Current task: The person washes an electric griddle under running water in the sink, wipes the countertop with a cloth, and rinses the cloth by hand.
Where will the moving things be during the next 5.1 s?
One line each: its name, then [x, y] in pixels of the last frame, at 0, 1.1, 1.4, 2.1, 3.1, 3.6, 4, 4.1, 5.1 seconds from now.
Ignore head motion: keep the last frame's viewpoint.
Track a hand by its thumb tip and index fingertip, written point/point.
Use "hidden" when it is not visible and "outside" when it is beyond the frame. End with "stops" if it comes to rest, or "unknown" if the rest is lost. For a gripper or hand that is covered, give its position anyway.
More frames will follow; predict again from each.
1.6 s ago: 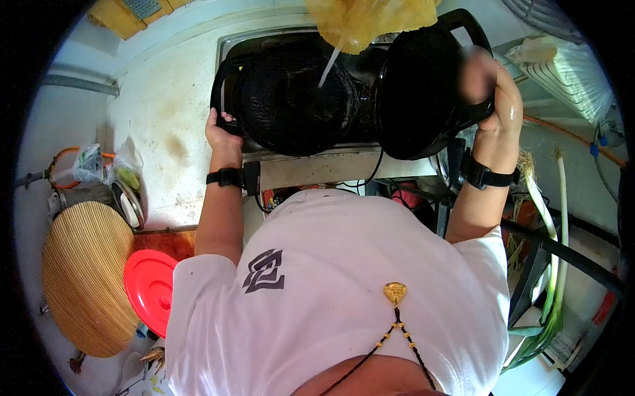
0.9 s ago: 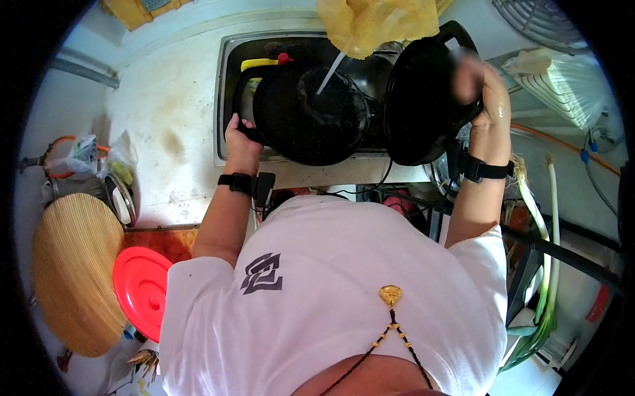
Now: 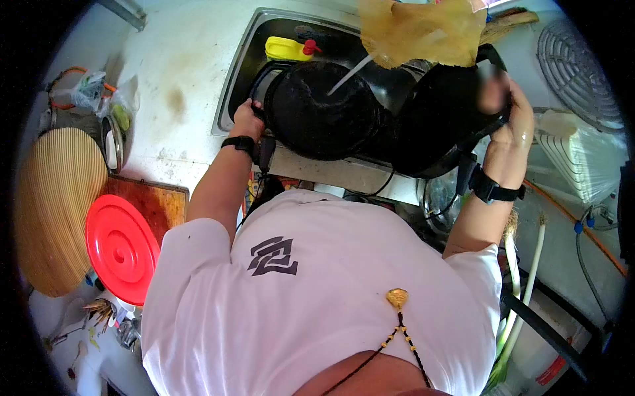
black electric griddle with hinged lid: [382, 117] [393, 121] [393, 122] [398, 117] [414, 123] [421, 123] [423, 123] [420, 122] [412, 118]
left hand: [248, 98]/[251, 102] [273, 86]/[278, 90] [282, 73]/[282, 83] [288, 66]/[288, 78] [289, 83]/[293, 85] [293, 89]/[296, 91] [297, 85]/[298, 84] [296, 79]/[298, 78] [314, 84]/[319, 85]
right hand: [504, 80]/[495, 71] [534, 124]/[527, 123] [524, 123]/[516, 122] [507, 122]/[506, 133] [533, 119]/[528, 123] [560, 120]/[550, 112] [544, 111]/[538, 112] [538, 108]/[532, 109] [505, 88]/[502, 95]

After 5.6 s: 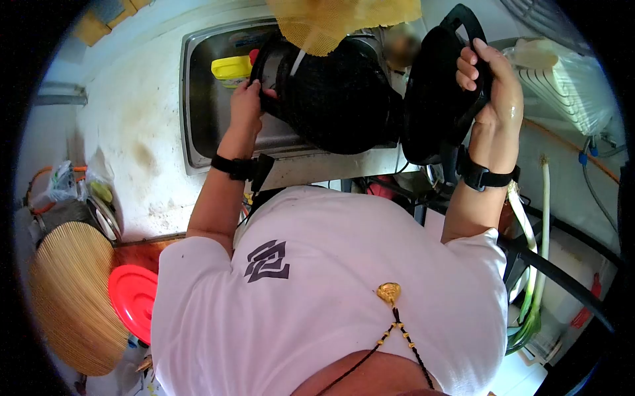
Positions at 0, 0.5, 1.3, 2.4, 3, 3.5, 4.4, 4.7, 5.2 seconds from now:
black electric griddle with hinged lid: [377, 94] [364, 97] [347, 108] [339, 118] [302, 110] [281, 113] [264, 109] [268, 106] [229, 106]
left hand: [257, 80]/[263, 80] [218, 65]/[225, 69] [183, 70]/[194, 69] [169, 53]/[177, 55] [131, 61]/[145, 62] [203, 175]/[124, 98] [66, 135]/[71, 101] unknown
right hand: [478, 47]/[475, 54] [478, 51]/[476, 61] [475, 94]/[463, 88] [447, 96]/[442, 97] [403, 99]/[400, 100] [375, 90]/[375, 91] [345, 90]/[345, 90] [341, 98]/[340, 95] [314, 112]/[315, 108]

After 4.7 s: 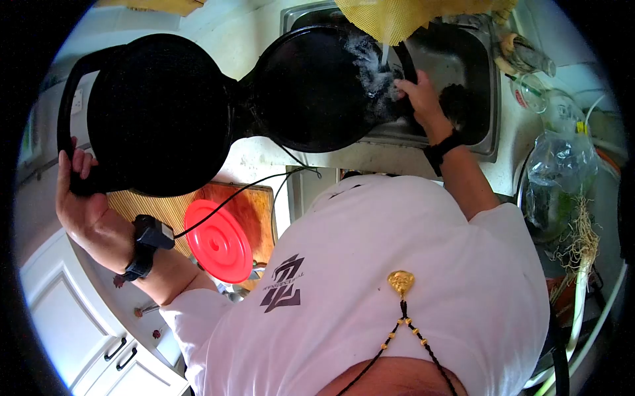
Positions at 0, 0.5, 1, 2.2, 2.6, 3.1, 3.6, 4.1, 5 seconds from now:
black electric griddle with hinged lid: [233, 105] [212, 106] [223, 104] [226, 111] [222, 115] [218, 117] [217, 121] [220, 122] [229, 126]
left hand: [61, 160]/[72, 142] [37, 166]/[47, 145] [29, 162]/[38, 142] [71, 172]/[76, 160] [85, 177]/[90, 167] [93, 175]/[97, 165] [98, 168]/[103, 159] [105, 158]/[110, 150] [114, 160]/[117, 158]
right hand: [397, 80]/[400, 75] [379, 94]/[383, 89] [374, 98]/[384, 97] [362, 87]/[371, 88] [353, 80]/[374, 72] [322, 46]/[341, 44] [324, 50]/[338, 45] [323, 54]/[340, 48] [464, 23]/[471, 27]

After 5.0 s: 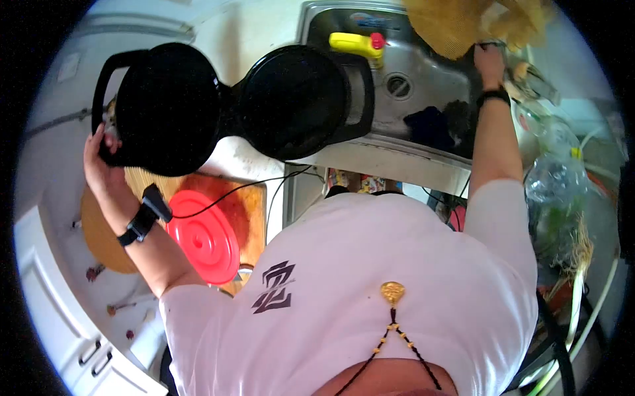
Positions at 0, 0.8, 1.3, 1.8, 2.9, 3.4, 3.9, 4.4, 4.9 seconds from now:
black electric griddle with hinged lid: [228, 109] [265, 96] [279, 99] [284, 97] [289, 94] [287, 95] [289, 98] [288, 97] [297, 94]
left hand: [98, 128]/[102, 126] [339, 118]/[321, 92] [362, 119]/[356, 102] [363, 122]/[359, 106] [367, 127]/[370, 110] [364, 131]/[367, 113] [358, 136]/[361, 119] [351, 141]/[352, 128] [187, 178]/[190, 167]
right hand: [476, 44]/[481, 48] [389, 75]/[376, 89] [377, 76]/[372, 87] [371, 81]/[373, 85] [341, 49]/[346, 50] [426, 72]/[432, 60] [364, 88]/[364, 85] [358, 72]/[364, 66] [362, 80]/[365, 74]

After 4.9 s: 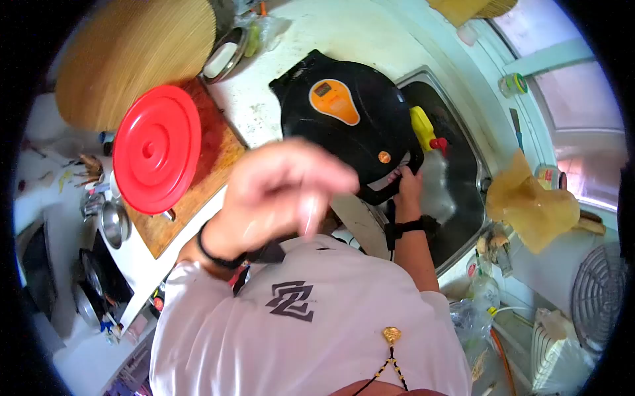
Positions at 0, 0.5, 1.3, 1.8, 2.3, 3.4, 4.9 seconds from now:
black electric griddle with hinged lid: [347, 124] [347, 123] [344, 124] [348, 121] [374, 118] [479, 197] [448, 185]
left hand: [324, 163]/[339, 157] [237, 301]/[271, 307] [276, 66]/[268, 60] [308, 67]/[305, 73] [326, 52]/[327, 66] [401, 74]/[420, 91] [386, 63]/[395, 82]
right hand: [401, 166]/[405, 163] [402, 164]/[407, 165] [400, 168]/[401, 170] [402, 165]/[403, 170] [438, 174]/[441, 177] [535, 296]/[553, 298] [463, 276]/[481, 283]

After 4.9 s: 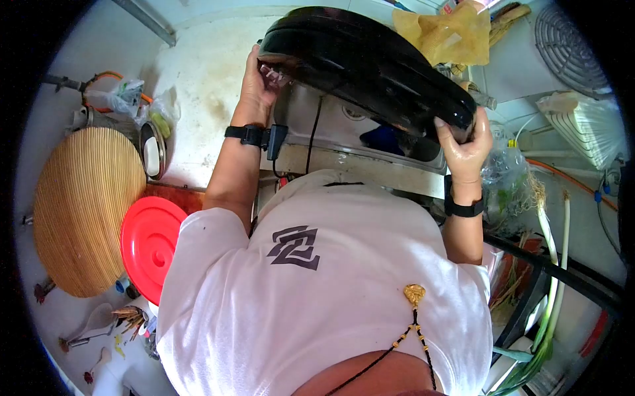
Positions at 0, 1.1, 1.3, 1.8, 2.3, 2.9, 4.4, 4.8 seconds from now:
black electric griddle with hinged lid: [365, 74] [362, 91] [366, 93] [381, 96] [411, 97] [434, 100] [359, 90] [333, 97]
left hand: [253, 47]/[272, 52] [267, 58]/[280, 67] [267, 62]/[281, 68] [274, 60]/[283, 65] [270, 42]/[279, 48] [280, 33]/[286, 37] [239, 76]/[244, 80] [226, 98]/[233, 104]
right hand: [439, 118]/[456, 110] [424, 129]/[436, 109] [428, 130]/[439, 112] [446, 136]/[458, 124] [486, 146]/[501, 133] [503, 160]/[518, 149] [448, 104]/[453, 100] [415, 99]/[419, 92]

